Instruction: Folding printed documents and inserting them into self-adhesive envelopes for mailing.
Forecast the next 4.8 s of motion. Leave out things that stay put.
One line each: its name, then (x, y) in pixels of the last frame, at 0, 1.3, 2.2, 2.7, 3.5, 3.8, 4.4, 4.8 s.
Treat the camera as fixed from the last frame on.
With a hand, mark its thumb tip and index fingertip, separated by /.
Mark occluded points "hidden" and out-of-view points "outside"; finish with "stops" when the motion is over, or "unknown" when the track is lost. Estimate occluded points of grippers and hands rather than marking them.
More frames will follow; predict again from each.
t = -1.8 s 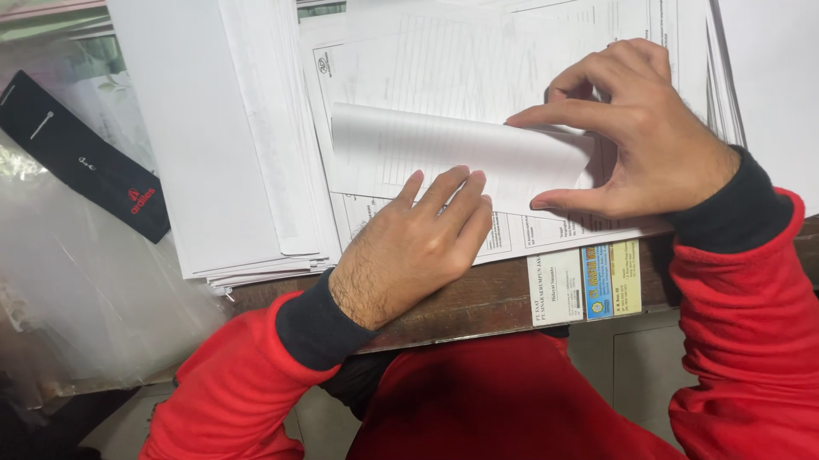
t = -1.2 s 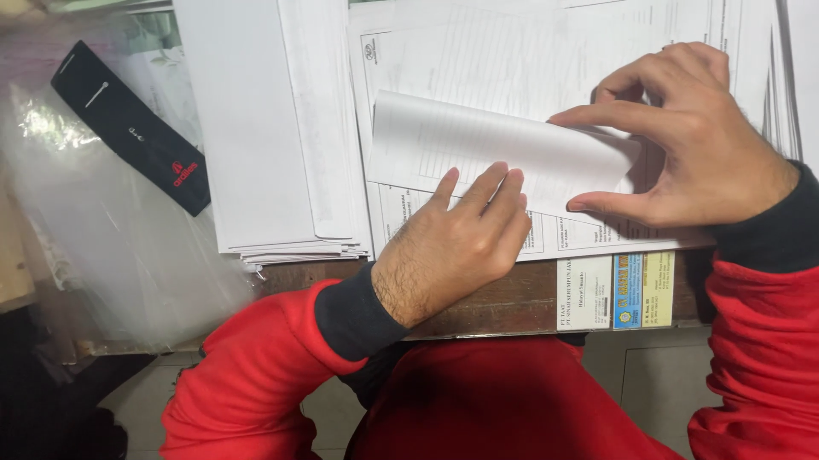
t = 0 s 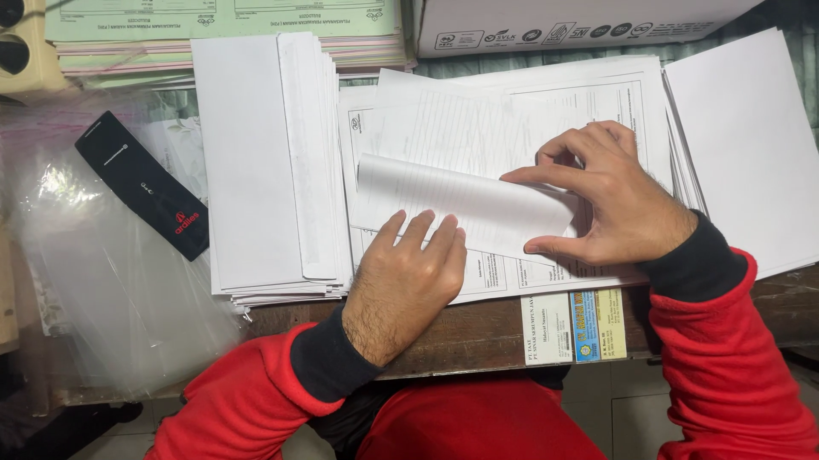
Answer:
white lined form sheet: (467, 176) (464, 178) (468, 172) (451, 173) (448, 172) (445, 170) (455, 170) (454, 169)
left hand: (439, 237)/(452, 232) (458, 250)/(455, 242) (452, 256)/(456, 237) (443, 252)/(448, 245) (437, 228)/(447, 215) (443, 229)/(445, 224) (439, 237)/(458, 213) (456, 242)/(463, 220)
right hand: (530, 258)/(509, 182) (531, 256)/(511, 183) (529, 249)/(503, 177) (538, 264)/(465, 172) (530, 220)/(451, 187) (535, 219)/(450, 188) (538, 242)/(469, 183) (540, 245)/(472, 182)

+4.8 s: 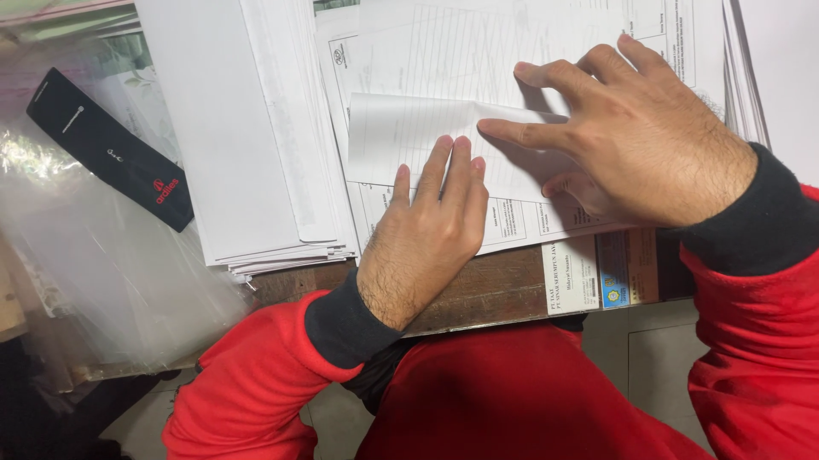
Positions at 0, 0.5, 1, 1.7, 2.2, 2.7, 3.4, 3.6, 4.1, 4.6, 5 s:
left hand: (468, 191)/(475, 164) (451, 182)/(463, 155) (452, 171)/(462, 145) (452, 180)/(462, 132) (437, 184)/(461, 133) (436, 182)/(466, 132) (436, 181)/(467, 132) (439, 181)/(466, 135) (460, 183)/(428, 116) (361, 164)/(378, 103) (361, 174)/(375, 98)
right hand: (565, 186)/(484, 117) (560, 177)/(494, 131) (563, 185)/(494, 125) (562, 200)/(472, 99) (570, 200)/(491, 108) (559, 211)/(532, 121) (573, 204)/(510, 92) (572, 205)/(514, 98) (565, 210)/(592, 126) (565, 206)/(602, 130) (585, 208)/(459, 100)

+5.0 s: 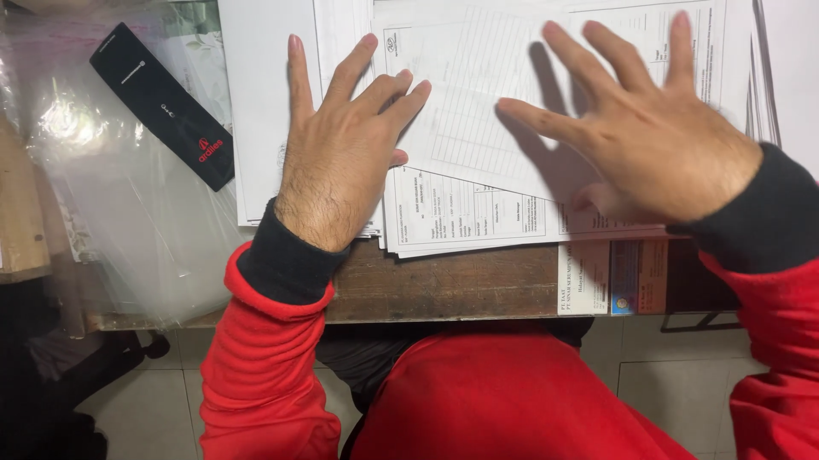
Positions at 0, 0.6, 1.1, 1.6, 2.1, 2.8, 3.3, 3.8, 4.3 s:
white lined form sheet: (502, 100) (499, 93) (511, 106) (498, 112) (497, 101) (544, 105) (671, 102) (598, 141) (558, 170)
left hand: (398, 157)/(425, 85) (394, 157)/(424, 87) (401, 159)/(430, 86) (407, 173)/(430, 93) (406, 171)/(413, 93) (465, 195)/(478, 148) (507, 148)/(531, 127) (533, 146)/(539, 80) (501, 167)/(518, 63)
right hand: (606, 212)/(504, 94) (583, 209)/(527, 94) (606, 228)/(605, 131) (457, 205)/(449, 90) (532, 210)/(534, 106) (618, 221)/(633, 128) (707, 187)/(743, 109) (691, 116)/(710, 42) (809, 122)/(692, 16)

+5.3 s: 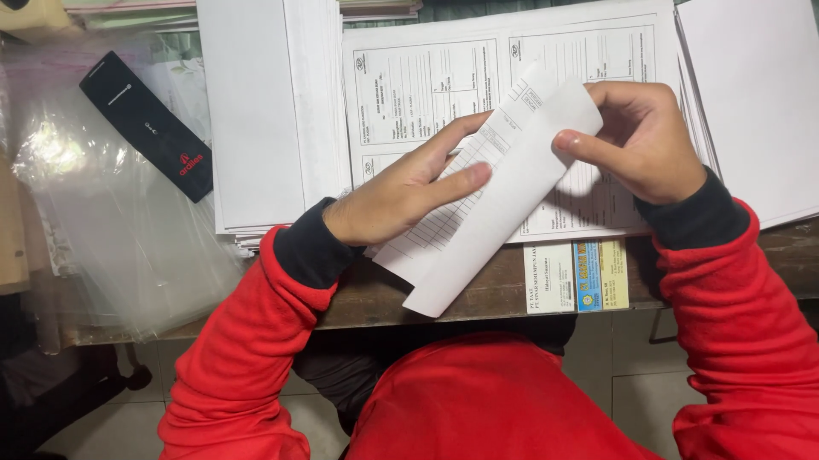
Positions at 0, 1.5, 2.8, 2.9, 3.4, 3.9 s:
white lined form sheet: (493, 192) (503, 188) (505, 149) (505, 152) (492, 158) (494, 161)
left hand: (485, 170)/(505, 115) (485, 183)/(515, 109) (430, 141)/(457, 109) (423, 141)/(457, 112) (410, 140)/(457, 114) (412, 143)/(457, 120)
right hand: (557, 140)/(563, 127) (555, 137)/(565, 87) (598, 120)/(597, 95) (596, 127)/(593, 102) (587, 139)/(558, 108) (586, 141)/(556, 117)

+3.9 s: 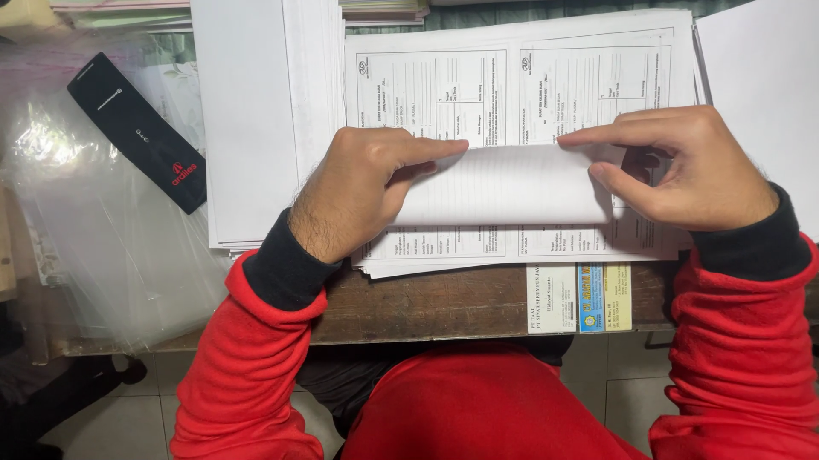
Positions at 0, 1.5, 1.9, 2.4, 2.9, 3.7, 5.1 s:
white lined form sheet: (499, 185) (489, 177) (479, 179) (477, 179) (478, 181) (468, 190) (459, 198)
left hand: (414, 164)/(462, 144) (402, 163)/(454, 140) (396, 163)/(449, 141) (413, 162)/(447, 134) (427, 234)/(435, 171) (398, 197)/(422, 166) (376, 215)/(423, 195)
right hand: (595, 168)/(565, 141) (588, 161)/(549, 157) (557, 170)/(559, 168) (547, 192)/(543, 169) (538, 187)/(546, 178) (462, 194)/(562, 196) (451, 237)/(534, 184)

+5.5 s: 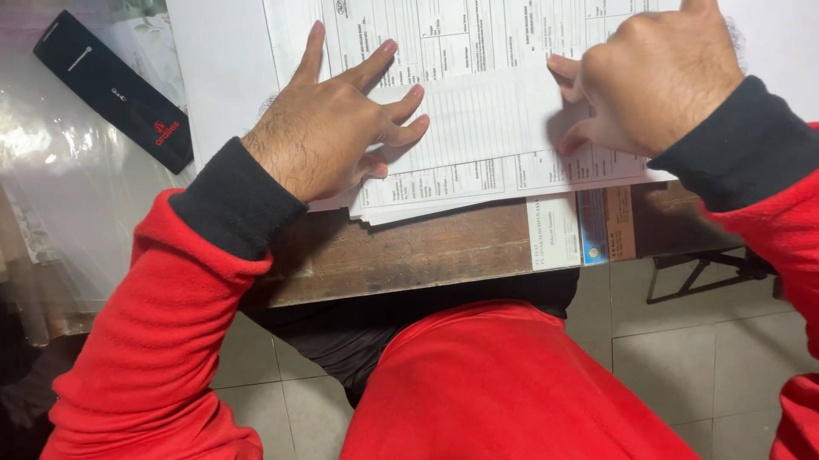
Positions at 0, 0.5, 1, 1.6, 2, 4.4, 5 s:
white lined form sheet: (486, 118) (489, 116) (486, 112) (480, 114) (492, 110) (510, 158) (510, 153)
left hand: (377, 163)/(420, 118) (398, 177)/(429, 124) (407, 165)/(413, 103) (413, 166)/(425, 97) (408, 175)/(403, 85) (449, 167)/(450, 176) (447, 162)/(451, 168)
right hand: (561, 121)/(615, 98) (592, 138)/(578, 79) (513, 153)/(607, 95) (496, 166)/(479, 85) (576, 138)/(572, 61) unknown

